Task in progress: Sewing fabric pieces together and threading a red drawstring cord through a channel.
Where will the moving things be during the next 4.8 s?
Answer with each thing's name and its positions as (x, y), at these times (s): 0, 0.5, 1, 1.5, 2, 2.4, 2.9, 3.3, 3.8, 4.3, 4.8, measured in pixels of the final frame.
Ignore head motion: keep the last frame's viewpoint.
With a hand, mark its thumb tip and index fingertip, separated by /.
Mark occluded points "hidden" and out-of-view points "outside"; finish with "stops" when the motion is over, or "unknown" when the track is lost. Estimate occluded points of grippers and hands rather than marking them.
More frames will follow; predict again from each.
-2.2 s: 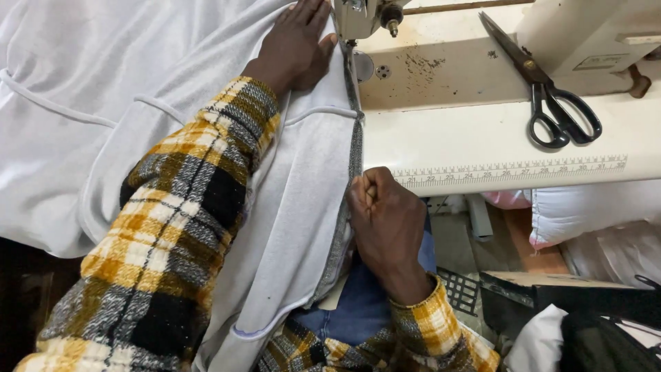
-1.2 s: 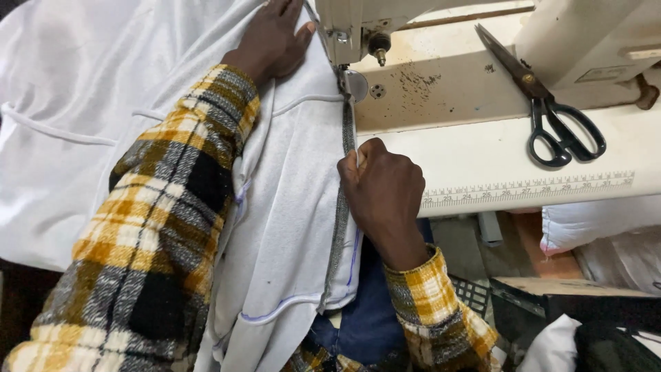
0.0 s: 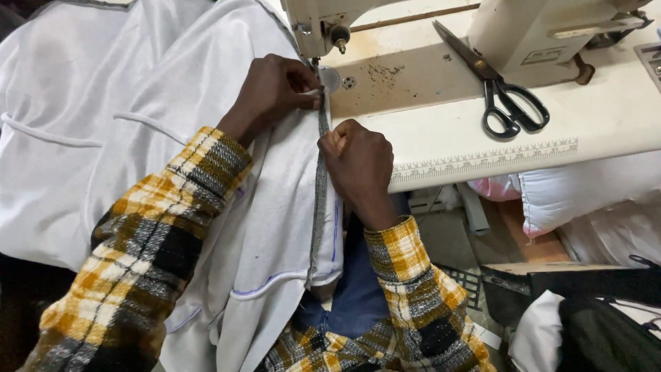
white fabric garment with grey edging: (176, 119) (177, 130) (182, 143) (175, 149) (163, 145) (162, 150) (165, 152) (165, 150) (160, 154) stops
left hand: (322, 104)/(318, 91) (311, 100)/(322, 97) (326, 131)/(318, 111) (325, 114)/(319, 105) (316, 112)/(317, 100) (311, 108)/(314, 98) (314, 116)/(312, 89) (316, 107)/(313, 97) (309, 108)/(313, 88) (315, 111)/(316, 94) (314, 123)/(308, 94)
right hand: (326, 136)/(335, 144) (319, 130)/(331, 135) (335, 135)/(341, 144) (325, 125)/(337, 135) (323, 125)/(335, 139) (324, 120)/(334, 135) (323, 115)/(334, 128) (324, 111)/(337, 123) (321, 115)/(334, 131) (330, 124)/(333, 133) (329, 122)/(334, 133)

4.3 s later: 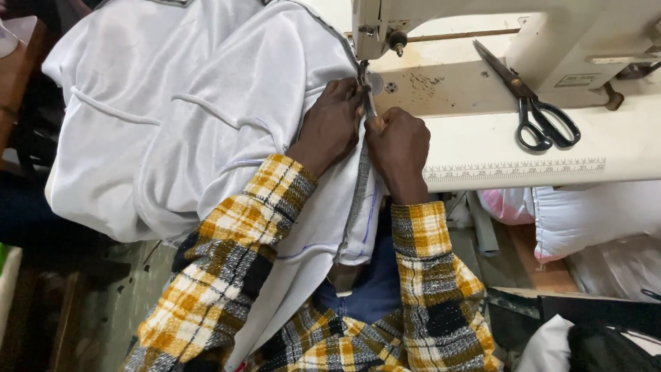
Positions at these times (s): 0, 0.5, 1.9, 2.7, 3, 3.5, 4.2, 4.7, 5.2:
left hand: (363, 109)/(365, 95) (363, 120)/(359, 94) (367, 118)/(367, 93) (363, 108)/(367, 83) (362, 103)/(365, 82) (360, 100)/(363, 78) (355, 93)/(355, 70) (355, 87)/(349, 62) (345, 120)/(345, 89)
right hand: (378, 122)/(379, 131) (377, 121)/(380, 131) (381, 119)/(381, 133) (373, 110)/(379, 130) (370, 110)/(380, 125) (369, 111)/(376, 122) (361, 91)/(377, 119) (358, 93)/(369, 101) (412, 192)/(404, 197)

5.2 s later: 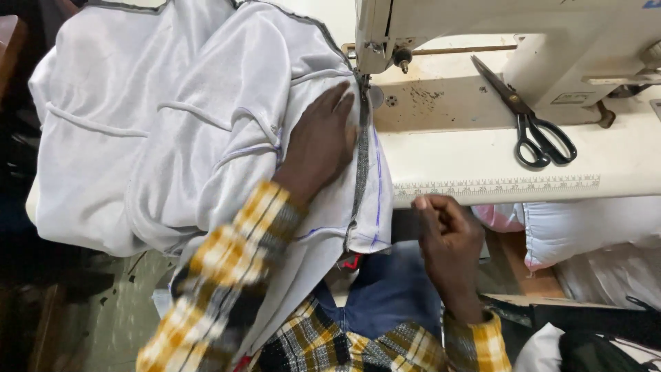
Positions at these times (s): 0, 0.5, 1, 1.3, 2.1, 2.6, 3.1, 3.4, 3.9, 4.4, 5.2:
white fabric garment with grey edging: (212, 139) (208, 164) (211, 170) (197, 179) (200, 163) (201, 165) (205, 158) (206, 160) (212, 158) (207, 170) (204, 171)
red drawstring cord: (352, 262) (352, 262) (352, 262) (352, 262) hidden hidden hidden hidden hidden (355, 239) (334, 253)
left hand: (352, 127)/(353, 95) (240, 337)/(229, 330) (222, 301)/(221, 290) (137, 325)/(154, 303) (263, 235)/(258, 217) (333, 179)/(338, 165) (332, 190)/(331, 159) (357, 198)/(347, 178) (343, 208)/(331, 221) (345, 220)/(354, 202) (328, 249)/(332, 263)
right hand: (422, 201)/(414, 206) (296, 321)/(307, 313) (257, 362)/(268, 346) (225, 344)/(238, 275) (171, 327)/(223, 219) (324, 227)/(346, 187) (418, 183)/(417, 173) (399, 211)/(398, 200) (389, 226)/(386, 218) (387, 230)/(377, 217) (406, 230)/(396, 217)

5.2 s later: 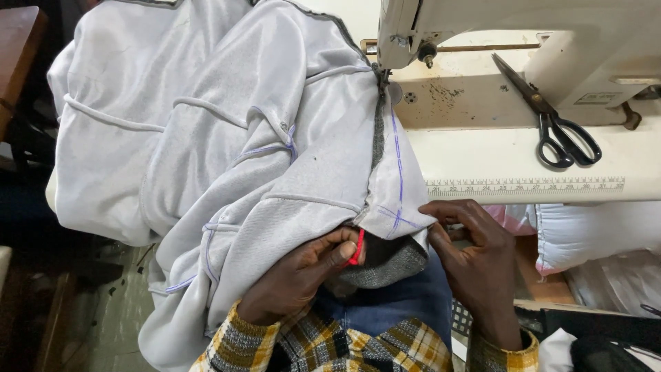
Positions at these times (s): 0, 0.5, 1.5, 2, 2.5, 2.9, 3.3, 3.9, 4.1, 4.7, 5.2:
red drawstring cord: (357, 248) (348, 223) hidden hidden hidden hidden hidden hidden hidden hidden hidden
left hand: (355, 243)/(358, 258) (346, 216)/(348, 236) (378, 262)/(374, 249) (383, 246)/(398, 235) (392, 225)/(401, 237) (366, 220)/(371, 257) (360, 250)/(361, 226) (365, 253)/(364, 226) (363, 253)/(363, 226) (363, 253)/(364, 226) (361, 229)/(383, 240)
right hand: (432, 226)/(423, 213) (380, 209)/(369, 201) (388, 229)/(388, 214) (392, 239)/(391, 226) (391, 247)/(394, 235) (386, 250)/(394, 235) (384, 251)/(392, 238) (385, 252)/(393, 237) (385, 253)/(393, 238) (386, 252)/(394, 237) (404, 233)/(404, 225)

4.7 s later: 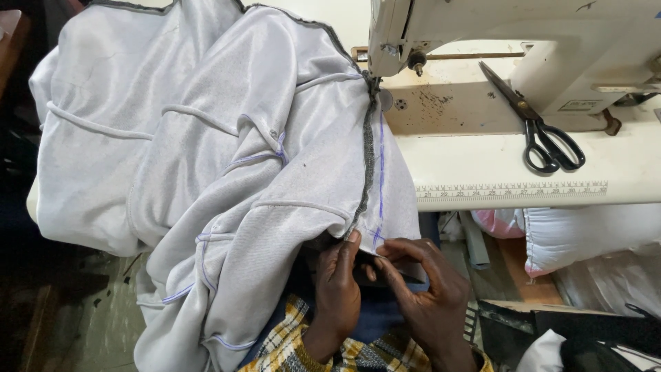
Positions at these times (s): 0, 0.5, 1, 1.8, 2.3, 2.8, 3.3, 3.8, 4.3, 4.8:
left hand: (355, 260)/(356, 233) (352, 236)/(375, 247) (359, 234)/(368, 274) (367, 239)/(372, 265) (380, 251)/(381, 259) (383, 259)/(380, 256) (374, 252)/(380, 264) (388, 298)/(392, 298) (307, 257)/(302, 231) (350, 367)/(350, 363)
right hand: (378, 260)/(385, 244) (395, 241)/(395, 233) (388, 233)/(389, 232) (384, 233)/(380, 233) (380, 235)/(381, 240) (383, 236)/(378, 245) (376, 236)/(373, 245) (383, 229)/(378, 240) (403, 233)/(389, 234) (408, 239)/(397, 249)

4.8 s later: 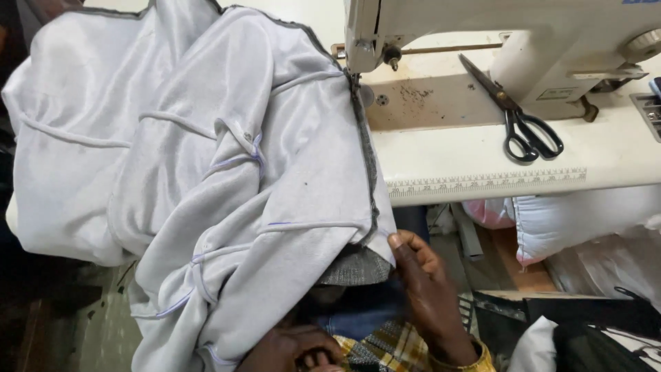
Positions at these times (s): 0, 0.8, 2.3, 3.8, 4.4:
white fabric garment with grey edging: (198, 170) (199, 173) (203, 172) (202, 168) (213, 165)
red drawstring cord: hidden hidden (341, 263) (359, 264) (359, 264)
left hand: (339, 366)/(338, 363) (337, 230)/(341, 244) (343, 272)/(341, 304) (359, 146)/(360, 133) (368, 263)/(351, 280)
right hand: (392, 238)/(382, 248) (388, 235)/(376, 244) (376, 244)/(368, 251) (369, 241)/(367, 249) (374, 242)/(370, 248)

